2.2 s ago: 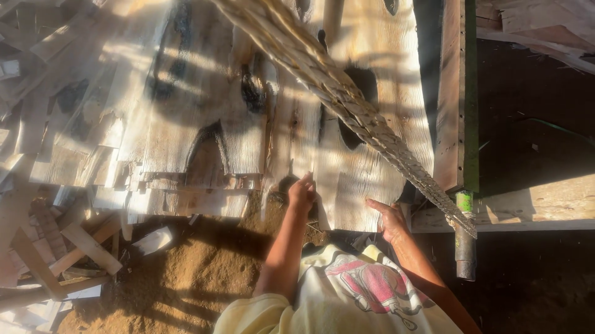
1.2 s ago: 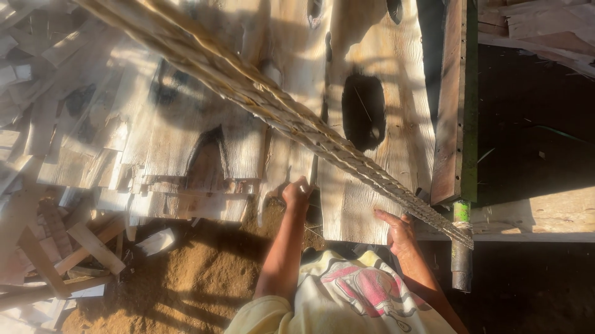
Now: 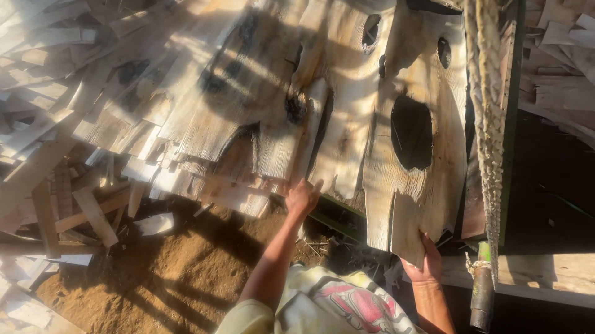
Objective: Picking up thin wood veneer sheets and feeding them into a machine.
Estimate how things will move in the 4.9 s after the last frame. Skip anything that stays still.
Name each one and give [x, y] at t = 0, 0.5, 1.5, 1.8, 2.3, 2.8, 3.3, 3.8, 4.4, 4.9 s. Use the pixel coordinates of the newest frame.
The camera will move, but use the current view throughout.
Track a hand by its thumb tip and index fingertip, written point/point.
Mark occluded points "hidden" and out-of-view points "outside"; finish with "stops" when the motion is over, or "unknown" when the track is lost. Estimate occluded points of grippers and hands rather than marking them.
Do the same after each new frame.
veneer sheet with large oval hole: [442, 121] [423, 130] [405, 136] [402, 141] [370, 103] [354, 85] [322, 61] [313, 63] [383, 169] [407, 125]
narrow veneer sheet with small knot hole: [344, 111] [295, 68] [318, 63] [330, 76] [378, 47] [378, 47] [378, 47] [378, 47] [378, 47] [325, 89]
left hand: [318, 182]/[302, 181] [311, 164]/[315, 166] [293, 139]/[299, 134] [294, 144]/[294, 135] [353, 124]/[359, 131] [321, 116]/[328, 113] [300, 112]/[305, 106] [281, 105]/[286, 100] [366, 150]/[361, 137] [297, 152]/[285, 138]
right hand: [425, 235]/[416, 224] [393, 251]/[388, 251] [358, 228]/[353, 227] [351, 227]/[354, 239] [325, 209]/[331, 197] [313, 211]/[319, 207] [296, 211]/[307, 189] [288, 207]/[294, 179] [347, 218]/[344, 223] [360, 215]/[357, 218]

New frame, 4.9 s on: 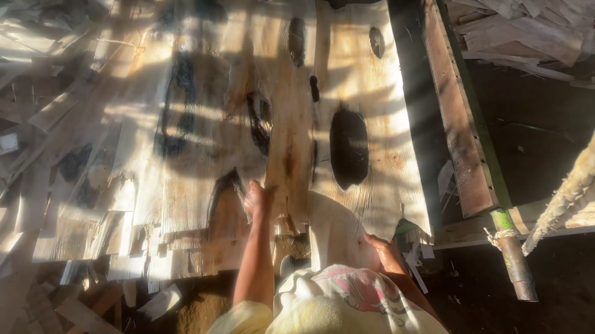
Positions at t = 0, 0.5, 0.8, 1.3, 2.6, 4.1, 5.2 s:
veneer sheet with large oval hole: [379, 130] [378, 132] [370, 138] [382, 140] [405, 139] [439, 144] [429, 140]
narrow veneer sheet with small knot hole: [290, 130] [270, 122] [215, 141] [257, 137] stops
green cutter blade lever with metal handle: [467, 125] [467, 125] [467, 125] [467, 125] [467, 125] [491, 121] [475, 119]
left hand: [280, 195]/[261, 184] [232, 189]/[223, 188] [187, 196]/[173, 194] [291, 217]/[290, 221] [317, 235]/[307, 229] [398, 225]/[394, 212] [396, 216]/[392, 203]
right hand: [369, 237]/[366, 239] [373, 241]/[374, 244] [375, 244]/[375, 245] [381, 235]/[374, 235] [405, 253]/[396, 257] [520, 247]/[518, 238] [502, 245]/[500, 230]

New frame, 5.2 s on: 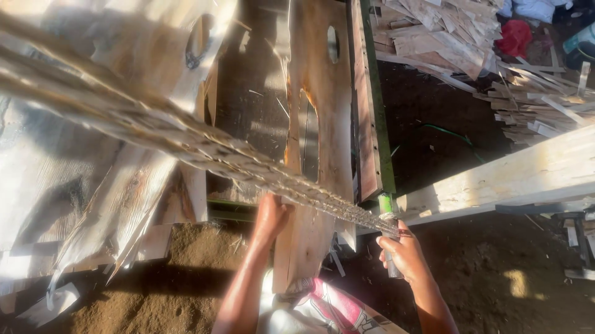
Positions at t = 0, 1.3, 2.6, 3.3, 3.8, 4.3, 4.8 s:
veneer sheet with large oval hole: [330, 130] [328, 124] [337, 122] [339, 126] [325, 130] [318, 140] [314, 137]
green cutter blade lever with metal handle: [372, 111] [370, 120] [376, 131] [368, 141] [388, 122] stops
left hand: [291, 206]/[290, 193] [290, 188]/[290, 174] [287, 170]/[288, 157] [283, 174]/[283, 162] [252, 207]/[252, 198] [233, 222]/[232, 216] [238, 221]/[240, 227]
right hand: [380, 238]/[382, 224] [381, 237]/[385, 227] [372, 240]/[380, 236] [361, 256]/[367, 248] [383, 243]/[384, 237] [322, 236]/[321, 232] [321, 200]/[328, 204]

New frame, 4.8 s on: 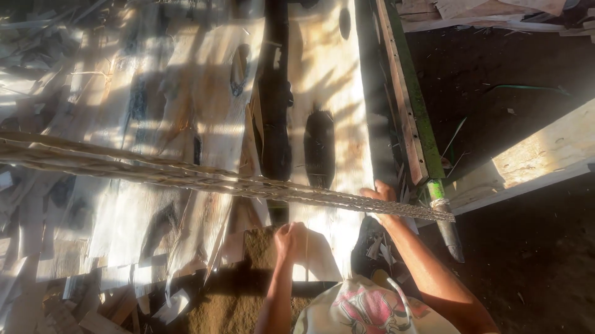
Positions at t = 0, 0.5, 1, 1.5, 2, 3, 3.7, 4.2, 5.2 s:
veneer sheet with large oval hole: [346, 135] [337, 110] [314, 131] [315, 133] [321, 143] [324, 128] [329, 118] [329, 117] [321, 146]
green cutter blade lever with metal handle: [407, 102] [407, 102] [407, 102] [408, 103] [409, 99] [411, 109] [413, 107] [400, 122] [408, 133]
left hand: [293, 224]/[297, 229] [339, 201]/[359, 200] [332, 229]/[338, 226] [333, 241]/[331, 237] [339, 253]/[339, 248] [340, 225]/[337, 214] [346, 199]/[345, 189] [344, 191]/[342, 182] [321, 240]/[331, 248]
right hand: [364, 192]/[372, 195] [318, 170]/[331, 170] [391, 234]/[395, 225] [432, 240]/[436, 223] [440, 235]/[442, 220] [427, 244]/[434, 229] [439, 230]/[448, 223] [411, 247]/[417, 239] [394, 239]/[392, 239]

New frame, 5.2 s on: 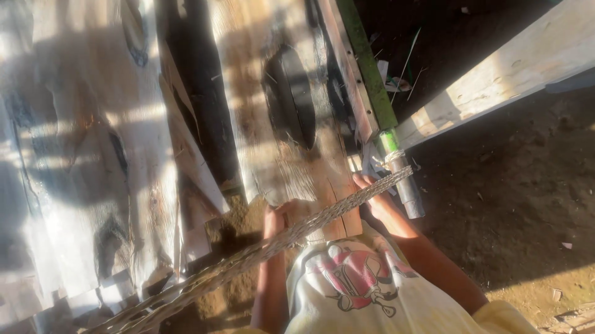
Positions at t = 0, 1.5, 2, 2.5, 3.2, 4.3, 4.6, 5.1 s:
veneer sheet with large oval hole: [256, 97] [205, 131] [212, 127] [224, 130] [247, 107] [221, 114] [207, 92] [218, 103]
thin veneer sliver: hidden [292, 84] [282, 166] hidden hidden hidden hidden hidden
left hand: [282, 202]/[294, 208] [218, 315]/[217, 311] [234, 243]/[236, 248] [248, 233]/[240, 226] [252, 220]/[275, 214] [241, 210]/[216, 203] [266, 118]/[243, 111] [251, 120]/[254, 119]
right hand: [356, 179]/[355, 178] [291, 103]/[295, 103] [297, 185]/[296, 184] [309, 195]/[307, 185] [195, 213]/[194, 192] [297, 188]/[297, 176] [299, 219]/[296, 206] [305, 217]/[304, 216]

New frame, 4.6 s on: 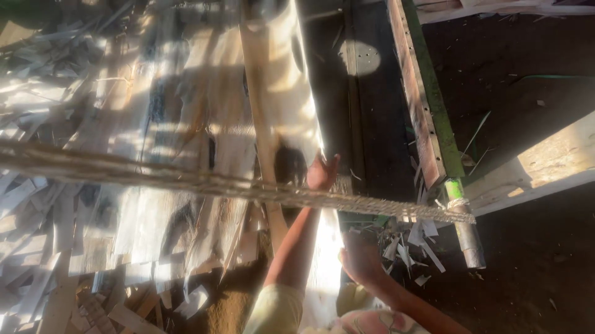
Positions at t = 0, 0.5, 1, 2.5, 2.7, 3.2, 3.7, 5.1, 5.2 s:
veneer sheet with large oval hole: [297, 125] [301, 136] [329, 150] [317, 148] [318, 151] [321, 164] [341, 172] [367, 139] [366, 134]
green cutter blade lever with metal handle: [428, 102] [428, 102] [428, 102] [428, 102] [428, 102] [428, 102] [428, 102] [428, 102] [404, 95]
left hand: [337, 156]/[319, 147] [323, 155]/[325, 155] [339, 192]/[329, 187] [340, 240]/[336, 211] [339, 240]/[337, 211] [322, 237]/[303, 227] [333, 222]/[331, 227] [318, 241]/[310, 227] [311, 244]/[313, 230]
right hand: [344, 251]/[345, 237] [349, 253]/[348, 252] [365, 237]/[370, 222] [353, 100]/[354, 101] [346, 110]/[351, 106] [349, 105]/[361, 103] [348, 230]/[366, 224] [422, 207]/[419, 202] [439, 204]/[422, 204]

